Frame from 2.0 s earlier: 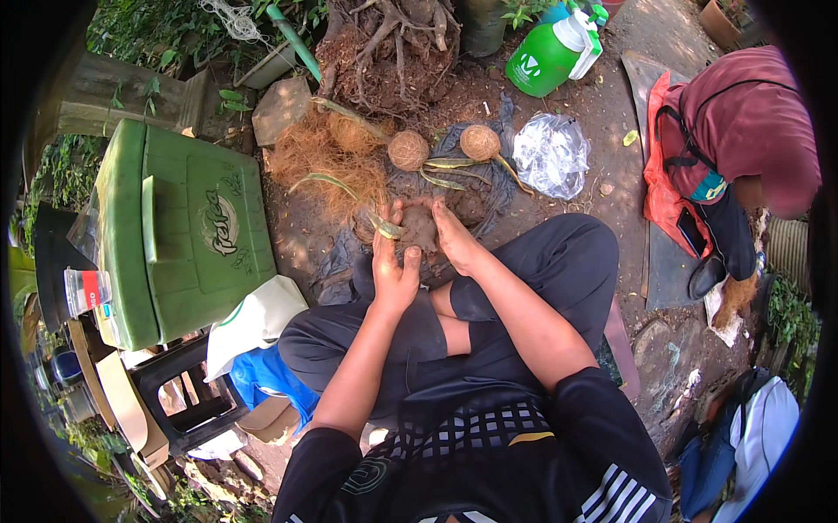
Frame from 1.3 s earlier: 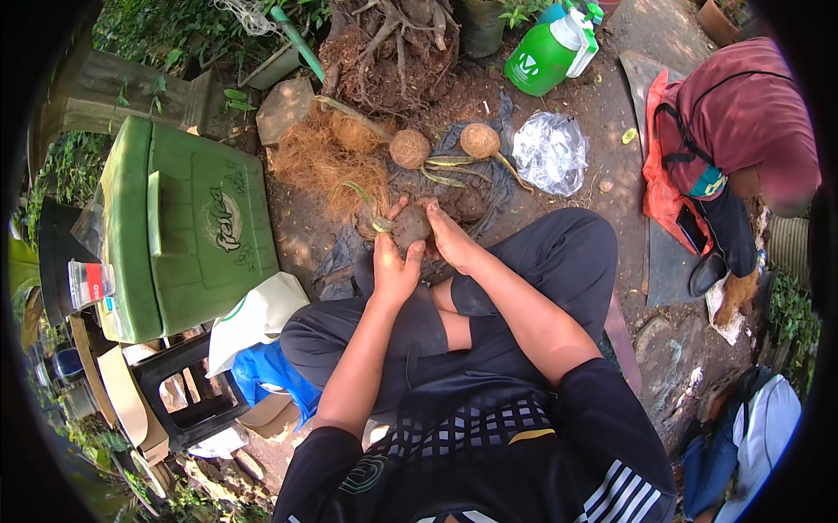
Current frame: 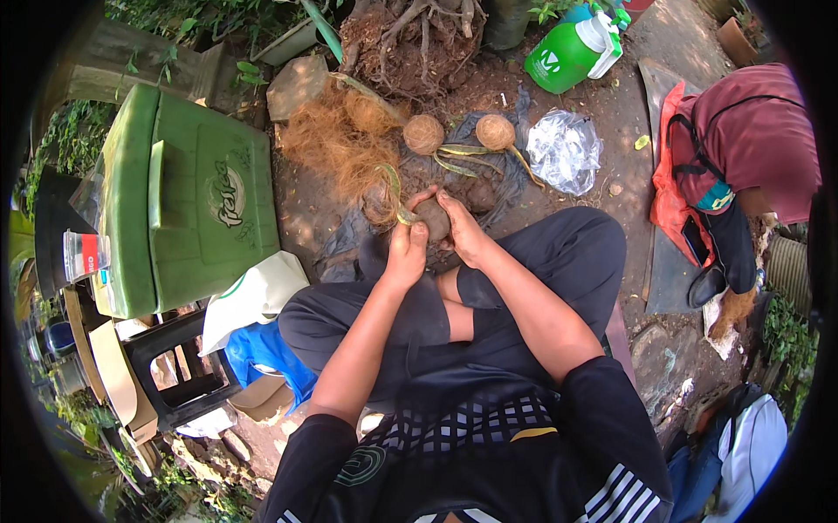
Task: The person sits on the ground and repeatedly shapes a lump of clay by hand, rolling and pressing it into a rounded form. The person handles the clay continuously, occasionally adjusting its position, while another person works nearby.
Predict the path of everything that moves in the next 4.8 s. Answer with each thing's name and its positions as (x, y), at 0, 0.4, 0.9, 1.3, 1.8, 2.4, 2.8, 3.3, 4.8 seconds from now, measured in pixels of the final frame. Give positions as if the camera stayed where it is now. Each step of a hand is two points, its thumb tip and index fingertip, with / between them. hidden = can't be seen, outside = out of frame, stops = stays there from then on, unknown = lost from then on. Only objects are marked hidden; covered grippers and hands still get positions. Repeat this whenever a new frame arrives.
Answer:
clay ball with a long variegated leaf: (428, 220) (432, 220) (426, 216) (428, 218) (423, 216) (410, 221) (416, 219) (418, 217) (426, 217)
left hand: (422, 224)/(426, 194) (439, 244)/(427, 192) (435, 229)/(421, 184) (445, 234)/(427, 195) (441, 228)/(423, 200) (435, 223)/(404, 192) (430, 231)/(415, 202) (431, 232)/(419, 211) (429, 239)/(418, 215)
right hand: (437, 192)/(414, 201) (440, 189)/(418, 194) (435, 187)/(416, 193) (436, 180)/(421, 185) (432, 179)/(421, 199) (413, 193)/(398, 200) (424, 180)/(413, 185) (428, 181)/(415, 204) (423, 201)/(416, 194)

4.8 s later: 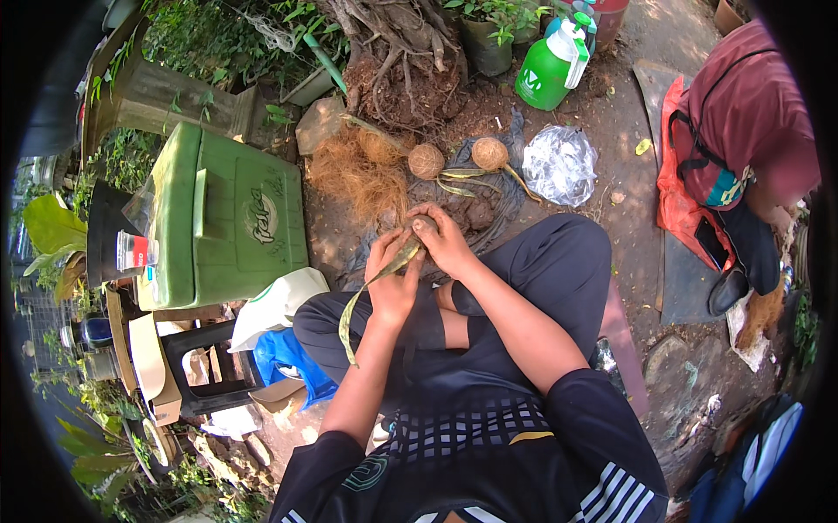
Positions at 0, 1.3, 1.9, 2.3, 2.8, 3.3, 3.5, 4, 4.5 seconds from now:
clay ball with a long variegated leaf: (418, 235) (418, 228) (413, 232) (415, 234) (411, 237) (417, 231) (420, 232) (419, 237) (399, 235)
left hand: (419, 254)/(408, 233) (426, 264)/(404, 228) (411, 265)/(389, 235) (414, 275)/(390, 241) (412, 272)/(386, 240) (416, 266)/(392, 230) (415, 267)/(387, 229) (406, 245)/(398, 220) (386, 217)/(399, 214)
right hand: (415, 222)/(411, 217) (413, 224)/(405, 210) (400, 251)/(395, 223) (407, 251)/(405, 224) (403, 250)/(404, 227) (401, 243)/(403, 220) (405, 238)/(408, 220) (421, 226)/(424, 211) (434, 201)/(424, 190)

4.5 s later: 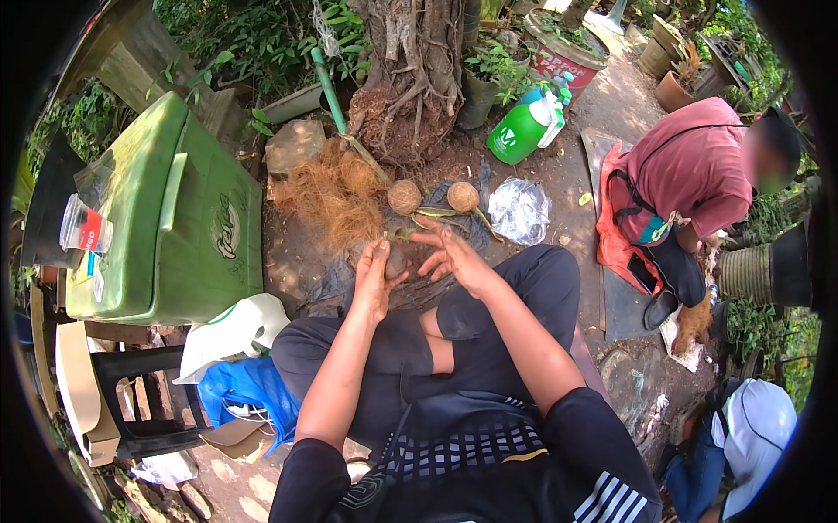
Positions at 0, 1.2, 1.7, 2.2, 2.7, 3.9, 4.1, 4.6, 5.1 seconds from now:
clay ball with a long variegated leaf: (392, 260) (355, 268) (356, 267) (433, 268) (393, 276) (374, 268) (376, 272) (397, 273) (393, 273)
left hand: (384, 241)/(390, 240) (313, 253)/(341, 250) (310, 263)/(348, 246) (448, 288)/(423, 253) (397, 258)/(395, 256) (376, 258)/(371, 247) (378, 261)/(375, 246) (396, 255)/(403, 245) (389, 255)/(399, 242)
right hand: (443, 227)/(420, 219) (430, 265)/(427, 241) (417, 252)/(423, 228) (442, 247)/(432, 251) (409, 297)/(402, 263) (459, 246)/(459, 240) (463, 238)/(458, 231) (469, 245)/(461, 241) (473, 247)/(466, 240)

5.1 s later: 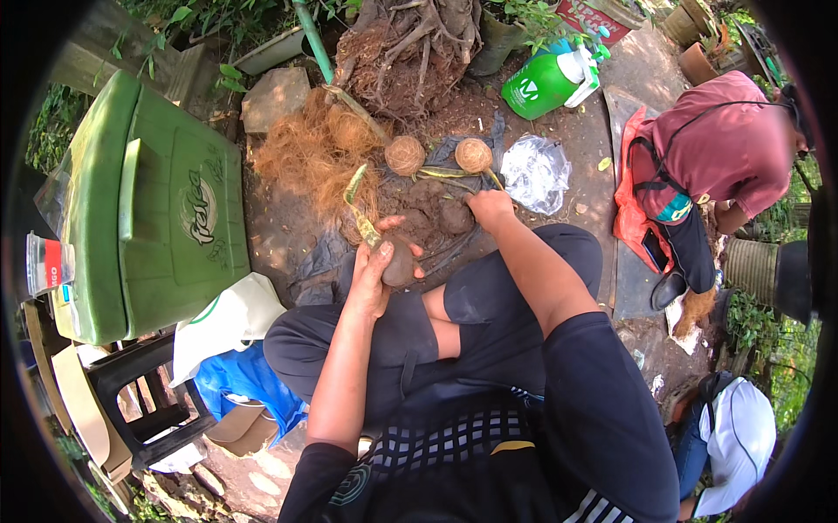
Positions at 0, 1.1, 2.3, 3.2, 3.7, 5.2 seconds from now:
clay ball with a long variegated leaf: (394, 260) (376, 249) (375, 247) (380, 234) (383, 235) (395, 246)
left hand: (390, 243)/(401, 219) (362, 226)/(369, 211) (317, 234)/(367, 213) (358, 218)/(371, 199) (362, 212)/(371, 200) (393, 239)/(391, 221)
right hand: (482, 210)/(473, 201) (485, 208)/(485, 204) (389, 258)/(390, 246) (383, 233)/(401, 234) (391, 257)/(415, 249) (409, 259)/(394, 205)

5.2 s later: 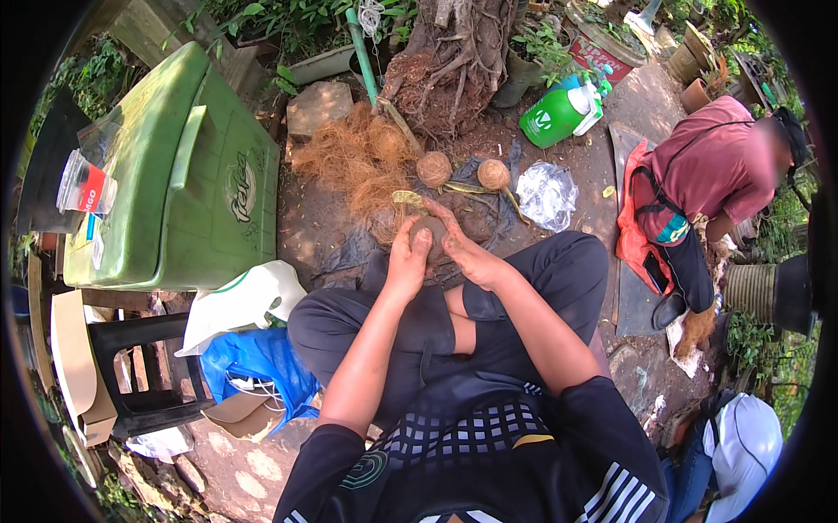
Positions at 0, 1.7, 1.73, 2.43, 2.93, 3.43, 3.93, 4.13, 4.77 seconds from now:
clay ball with a long variegated leaf: (427, 235) (448, 240) (448, 240) (432, 243) (416, 237) (424, 244) (436, 258) (437, 251) (426, 245)
left hand: (426, 230)/(422, 219) (455, 253)/(437, 217) (455, 252)/(434, 216) (443, 257)/(421, 236) (401, 236)/(397, 219) (437, 233)/(428, 230) (434, 226)/(404, 202) (438, 221)/(402, 199) (433, 234)/(422, 228)
right hand: (444, 237)/(429, 201) (453, 229)/(441, 218) (454, 226)/(440, 217) (442, 224)/(428, 228) (434, 239)/(421, 212) (468, 214)/(448, 202) (462, 231)/(420, 229) (459, 225)/(431, 225) (463, 244)/(437, 206)

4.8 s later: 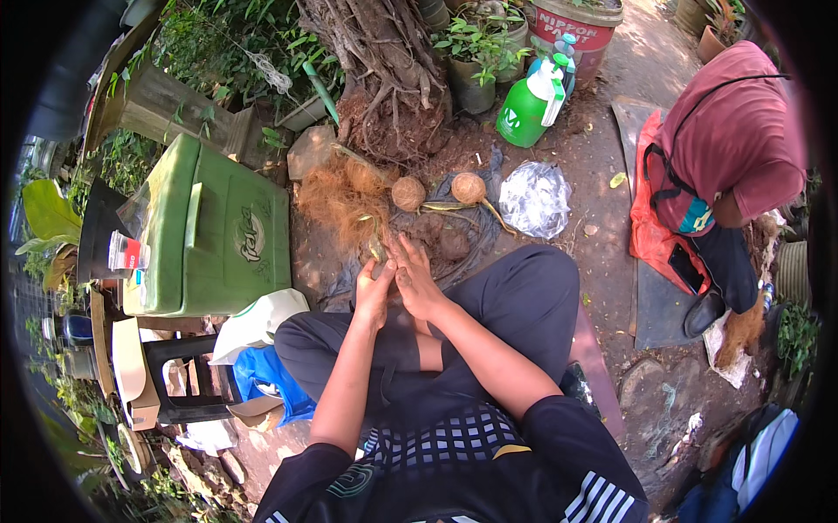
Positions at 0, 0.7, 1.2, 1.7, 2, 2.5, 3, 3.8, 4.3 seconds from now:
clay ball with a long variegated leaf: (382, 272) (343, 262) (338, 253) (332, 253) (334, 255) (340, 249) (353, 256) (376, 256) (377, 253)
left hand: (391, 260)/(389, 254) (329, 245)/(340, 244) (324, 238)/(332, 234) (317, 239)/(327, 234) (320, 239)/(329, 237) (326, 238)/(336, 233) (346, 235)/(353, 231) (385, 249)/(392, 238) (386, 247)/(386, 247)
right hand: (398, 271)/(392, 234) (461, 223)/(455, 213) (419, 256)/(428, 235) (431, 247)/(432, 223) (456, 241)/(461, 212) (464, 255)/(472, 231) (443, 228)/(459, 211) (390, 217)/(398, 223) (381, 214)/(396, 218)

